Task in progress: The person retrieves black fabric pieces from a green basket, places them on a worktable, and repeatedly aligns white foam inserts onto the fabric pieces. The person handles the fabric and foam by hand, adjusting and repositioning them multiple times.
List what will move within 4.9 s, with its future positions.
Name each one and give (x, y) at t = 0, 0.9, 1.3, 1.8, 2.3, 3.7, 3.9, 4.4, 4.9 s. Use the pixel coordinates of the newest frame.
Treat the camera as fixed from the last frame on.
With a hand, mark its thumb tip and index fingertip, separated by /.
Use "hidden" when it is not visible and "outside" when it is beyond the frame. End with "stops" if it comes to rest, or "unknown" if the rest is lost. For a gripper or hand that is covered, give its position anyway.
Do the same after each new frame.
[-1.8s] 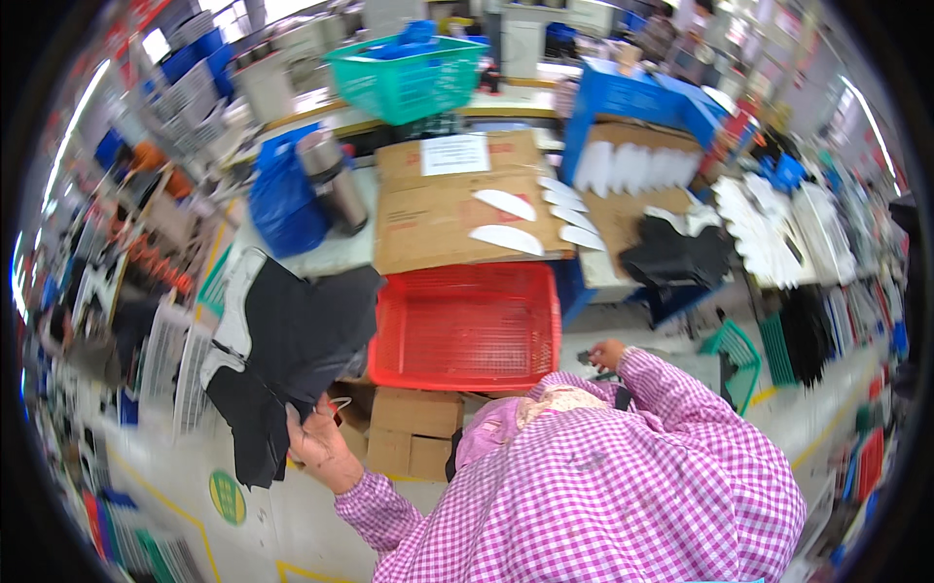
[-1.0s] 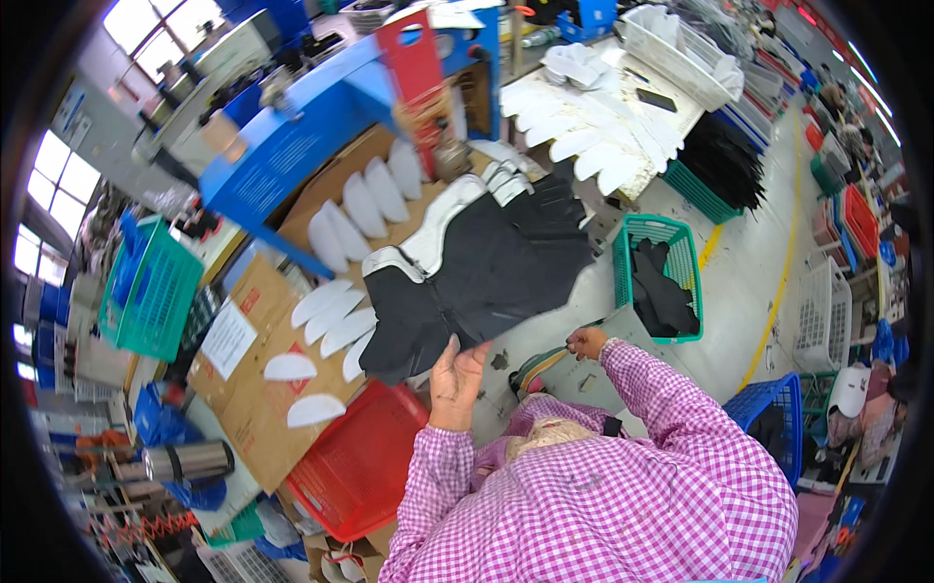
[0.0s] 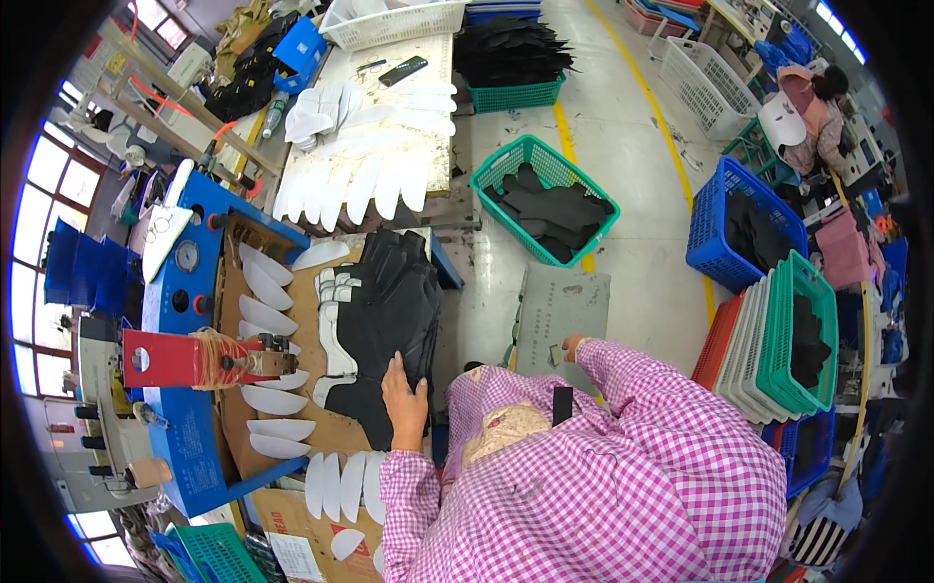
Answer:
white plastic basket of inserts: (394, 17) (394, 17) (396, 8) (401, 11) outside (545, 202) (539, 208) (528, 214) (489, 241)
black shoe upper with white collar: (372, 357) (374, 336) stops
white half-moon foam insert: hidden hidden hidden hidden hidden (545, 228) (535, 230) (523, 231) hidden
left hand: (420, 382)/(398, 354) (399, 344)/(377, 331) (383, 312)/(364, 303) (381, 309)/(366, 303) (385, 346)/(373, 339) (382, 345)/(371, 338) (378, 346)/(367, 339) (384, 348)/(371, 336) (410, 366)/(392, 360)
right hand: (561, 360)/(562, 346) (416, 46)/(419, 60) (413, 10)/(421, 32) (411, 33)/(423, 22) (493, 8)/(493, 13) (589, 239)/(589, 239) (581, 249)/(580, 247) (565, 251)/(560, 262) (526, 233)/(525, 231)

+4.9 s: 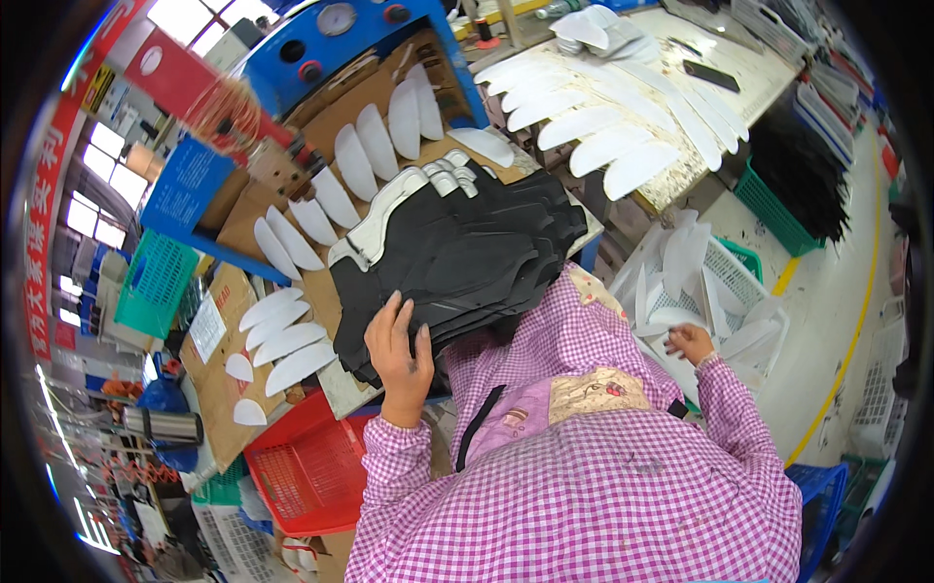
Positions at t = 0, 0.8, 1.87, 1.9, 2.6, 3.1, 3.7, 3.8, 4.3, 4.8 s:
black shoe upper with white collar: (435, 270) (409, 283) (404, 258) (405, 257) (354, 235) (328, 258) (363, 210) (361, 210) (365, 222) (317, 244)
left hand: (420, 326)/(408, 303) (438, 339)/(422, 320) (326, 338)/(362, 307) (329, 335)/(356, 309) (298, 319)/(300, 305) (277, 356)/(279, 338) (291, 288)/(298, 276) (293, 286)/(296, 275) (297, 303)/(298, 291) (261, 331)/(259, 321)
right hand: (667, 337)/(668, 334) (512, 265)/(499, 223) (488, 220)/(473, 200) (486, 221)/(472, 201) (439, 149)/(440, 140) (402, 154)/(398, 152) (466, 124)/(457, 113) (462, 119)/(452, 108) (471, 124)/(463, 114) (392, 152)/(384, 144)

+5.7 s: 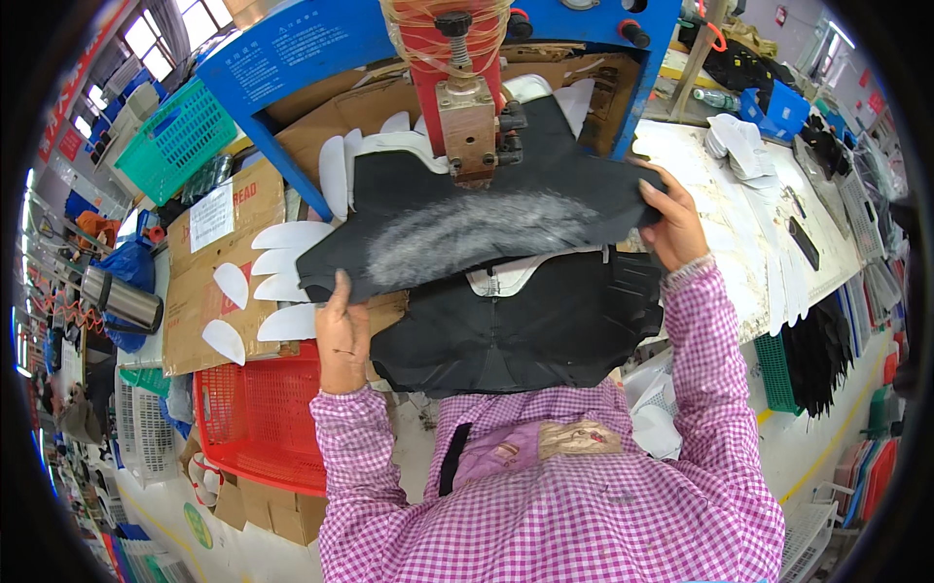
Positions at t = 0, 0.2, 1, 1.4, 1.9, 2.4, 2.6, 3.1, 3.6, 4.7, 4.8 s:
black shoe upper with white collar: (474, 211) (491, 230) (469, 231) (529, 265) stops
white half-moon foam insert: hidden hidden hidden hidden (663, 424) (668, 423) (682, 429) (701, 421) (687, 379) (506, 333) (511, 328)
left hand: (337, 275)/(333, 255) (356, 274)/(358, 254) (311, 283)/(321, 264) (369, 290)/(383, 271) (317, 281)/(328, 281) (299, 318)/(300, 306) (371, 319)/(369, 296) (529, 356)/(539, 345) (625, 406)/(633, 317) (493, 407)/(471, 294) (515, 396)/(479, 292)
right hand: (638, 183)/(627, 165) (664, 221)/(656, 199) (634, 232)/(626, 208) (683, 316)/(678, 283) (654, 440)/(657, 433) (654, 429)/(658, 424) (693, 441)/(698, 439) (723, 445)/(723, 446) (778, 392)/(783, 378) (557, 303)/(550, 292) (556, 301)/(550, 285)

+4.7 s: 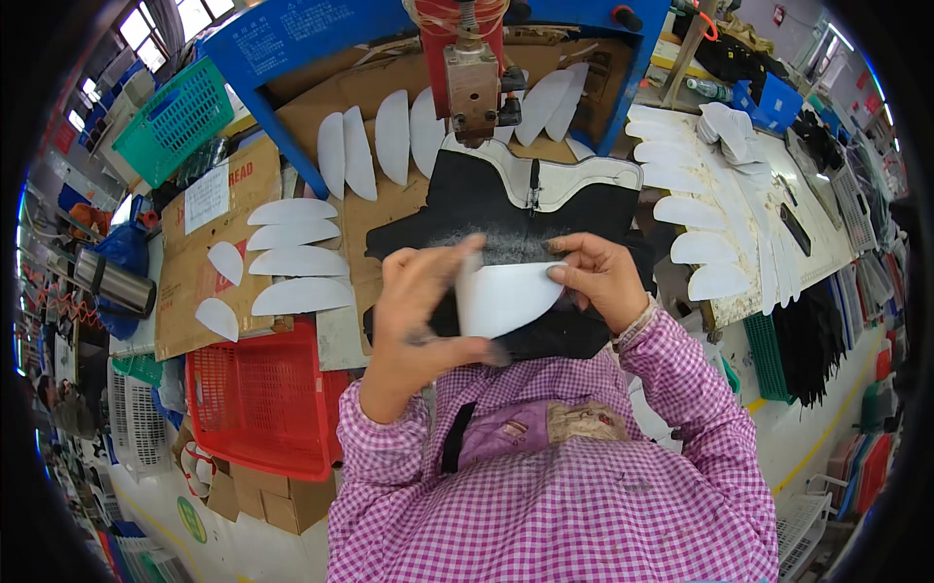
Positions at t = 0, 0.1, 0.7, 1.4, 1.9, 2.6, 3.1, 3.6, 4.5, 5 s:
black shoe upper with white collar: (518, 226) (518, 226) (518, 226) (509, 242) (501, 245) (498, 231) (496, 228) (486, 219) (443, 223) (478, 247)
white half-moon foam insert: (504, 296) (509, 291) (537, 288) (579, 255) (555, 254) (516, 265) (511, 265) (503, 271) (430, 271) (492, 300)
left hand: (494, 360)/(471, 249) (515, 353)/(479, 249) (514, 348)/(447, 245) (487, 303)/(468, 281) (501, 298)/(467, 254) (505, 298)/(475, 253) (506, 296)/(477, 249) (509, 268)/(496, 242) (412, 270)/(405, 252) (474, 298)/(462, 283)
right hand: (553, 269)/(546, 260) (553, 266)/(547, 252) (584, 261)/(578, 265) (624, 246)/(615, 246) (624, 276)/(621, 259) (571, 293)/(536, 264) (562, 297)/(521, 266) (550, 292)/(503, 271) (528, 383)/(496, 342) (523, 314)/(523, 281)

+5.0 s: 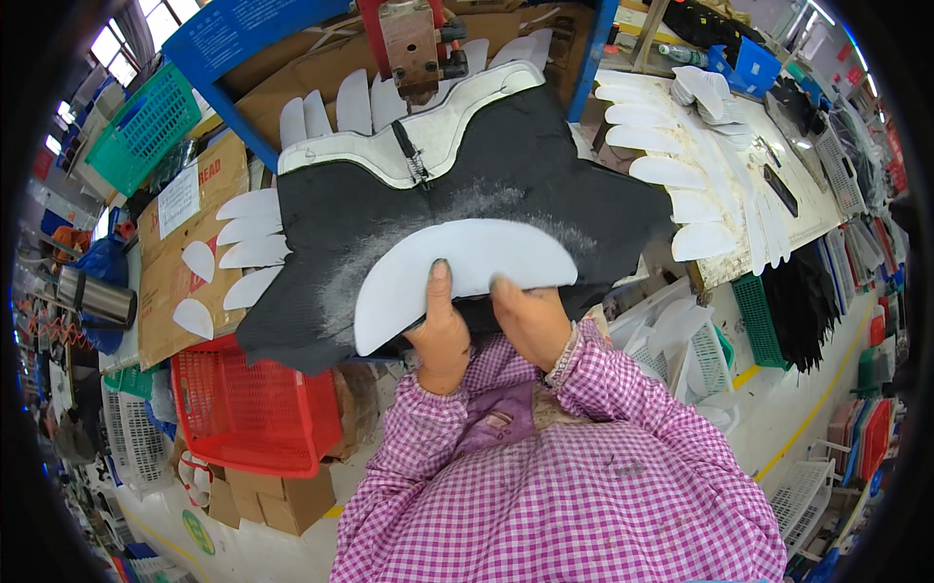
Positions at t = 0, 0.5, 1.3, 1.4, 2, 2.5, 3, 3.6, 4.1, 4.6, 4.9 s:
black shoe upper with white collar: (445, 219) (467, 240) (525, 252) (530, 241) (554, 214) (710, 232) (598, 241) (429, 423) (256, 449) (279, 369) (301, 393)
white half-moon foam insert: (460, 270) (468, 293) (556, 290) (550, 287) (617, 254) (665, 229) hidden hidden hidden hidden hidden
left hand: (440, 268)/(427, 254) (415, 314)/(403, 293) (479, 341)/(446, 310) (493, 338)/(469, 308) (558, 293)/(547, 248) (486, 284)/(539, 271) (537, 235)/(526, 178) (412, 474)/(395, 369) (245, 497)/(228, 480) (283, 390)/(282, 391) (300, 397)/(296, 390)
right hand: (492, 281)/(491, 247) (505, 277)/(512, 258) (603, 281)/(579, 268) (590, 270)/(590, 253) (565, 300)/(581, 251) (708, 294)/(718, 264) (673, 305)/(671, 272) (536, 434)/(488, 346) (359, 459)/(293, 439) (457, 404)/(422, 380) (489, 330)/(469, 301)

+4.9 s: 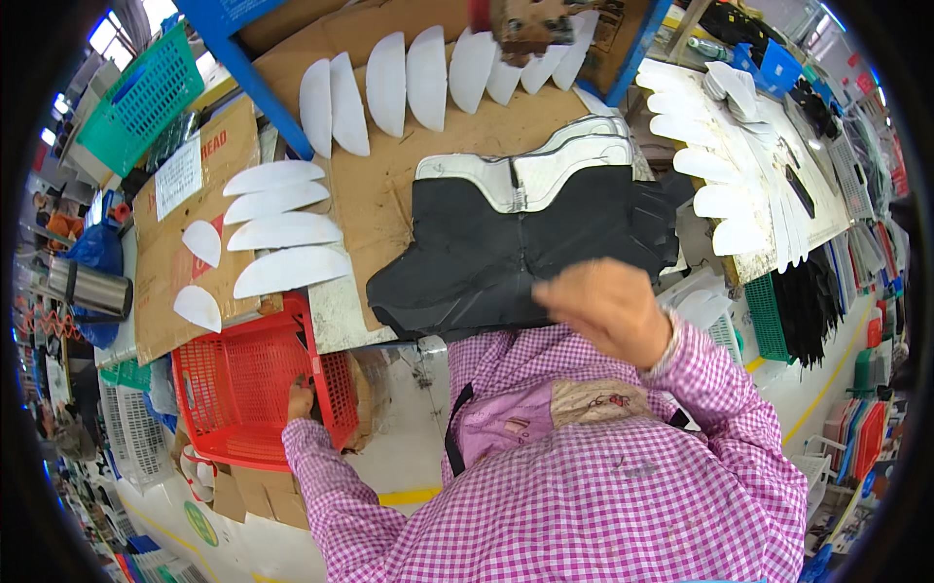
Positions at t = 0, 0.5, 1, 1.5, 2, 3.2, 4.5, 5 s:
black shoe upper with white collar: (311, 382) (319, 420) (319, 420) (319, 420) (319, 420) (319, 420) hidden hidden
black shoe upper with white collar: (518, 245) (520, 261) (529, 277) (466, 180) (400, 146) (518, 134) (426, 142) (462, 139)
left hand: (311, 386)/(306, 379) (460, 418)/(474, 392) (468, 343)/(473, 297) (399, 226)/(392, 198) (265, 229)/(272, 196) (380, 154)/(384, 142) (271, 199)/(270, 177) (300, 194)/(304, 175)
right hand: (558, 322)/(545, 292) (556, 239)/(573, 199) (599, 221)/(602, 170) (643, 188)/(629, 168) (557, 85)/(539, 77) (699, 144)/(689, 133) (624, 108)/(614, 98) (642, 126)/(631, 115)

